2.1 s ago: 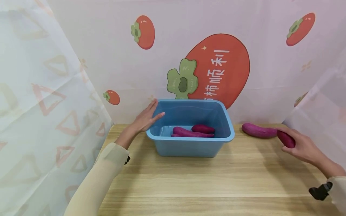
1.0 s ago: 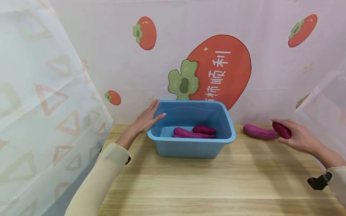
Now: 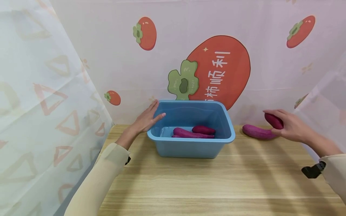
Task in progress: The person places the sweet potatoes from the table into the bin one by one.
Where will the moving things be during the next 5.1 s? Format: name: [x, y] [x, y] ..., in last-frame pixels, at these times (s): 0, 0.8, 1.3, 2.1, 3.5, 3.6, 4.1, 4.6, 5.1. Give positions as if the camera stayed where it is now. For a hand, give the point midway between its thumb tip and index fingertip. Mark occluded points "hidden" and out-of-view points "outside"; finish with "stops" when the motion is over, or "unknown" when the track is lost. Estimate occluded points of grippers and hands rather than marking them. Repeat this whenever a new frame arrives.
short dark red sweet potato: [274, 121] [269, 116] [265, 113] [257, 111] [244, 107] [244, 108] [238, 107] [233, 107] [227, 106]
right hand: [269, 122] [265, 116] [261, 115] [252, 112] [239, 109] [238, 109] [233, 108] [227, 108] [222, 107]

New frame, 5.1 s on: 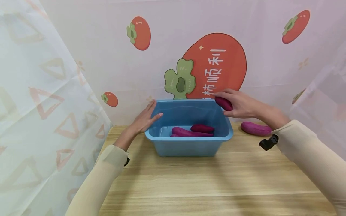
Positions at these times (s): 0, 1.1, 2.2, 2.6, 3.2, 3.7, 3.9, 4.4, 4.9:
short dark red sweet potato: [224, 104] [212, 103] [206, 129] stops
right hand: [219, 105] [207, 105] [208, 104] [211, 104] [217, 104] [223, 103] [226, 104] [232, 104] [236, 107]

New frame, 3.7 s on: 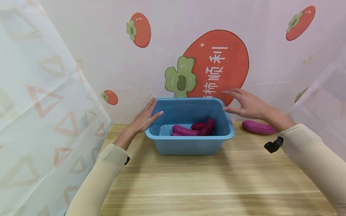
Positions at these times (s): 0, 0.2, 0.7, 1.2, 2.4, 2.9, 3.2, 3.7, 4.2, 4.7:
right hand: [225, 102] [227, 102] [234, 103] [237, 105] [245, 110] [247, 112] [247, 113] [247, 114] [249, 117] [248, 119]

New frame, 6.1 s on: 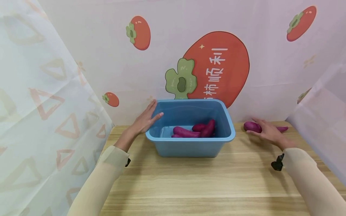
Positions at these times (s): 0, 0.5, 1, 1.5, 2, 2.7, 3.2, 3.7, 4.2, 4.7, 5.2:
long purple sweet potato: [263, 129] [264, 129] [263, 130] [263, 132] [263, 132] [263, 132] [264, 131] [265, 128] [267, 125] [267, 123] [267, 120]
right hand: [251, 125] [250, 127] [250, 129] [251, 131] [251, 132] [251, 132] [251, 130] [252, 127] [254, 125] [254, 122] [252, 120]

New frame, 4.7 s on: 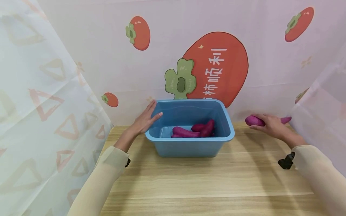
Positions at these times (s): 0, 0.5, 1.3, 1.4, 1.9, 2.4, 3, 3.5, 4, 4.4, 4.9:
long purple sweet potato: [266, 122] [265, 119] [263, 114] [263, 113] [261, 111] [259, 108] [254, 106] [250, 103] [245, 103] [240, 104] [232, 103]
right hand: [253, 122] [251, 120] [248, 116] [248, 116] [247, 114] [244, 111] [238, 110] [234, 108] [229, 109] [224, 109] [217, 109]

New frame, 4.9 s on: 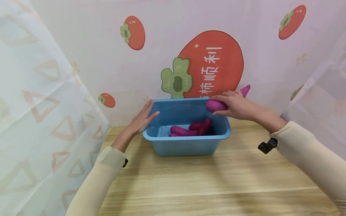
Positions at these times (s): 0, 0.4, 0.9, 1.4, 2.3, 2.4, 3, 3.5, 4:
long purple sweet potato: [228, 101] [222, 102] [215, 103] [209, 106] [199, 113] [199, 114] [188, 131] stops
right hand: [213, 107] [207, 109] [200, 110] [194, 113] [186, 120] [186, 121] [186, 117] [191, 112] [199, 110]

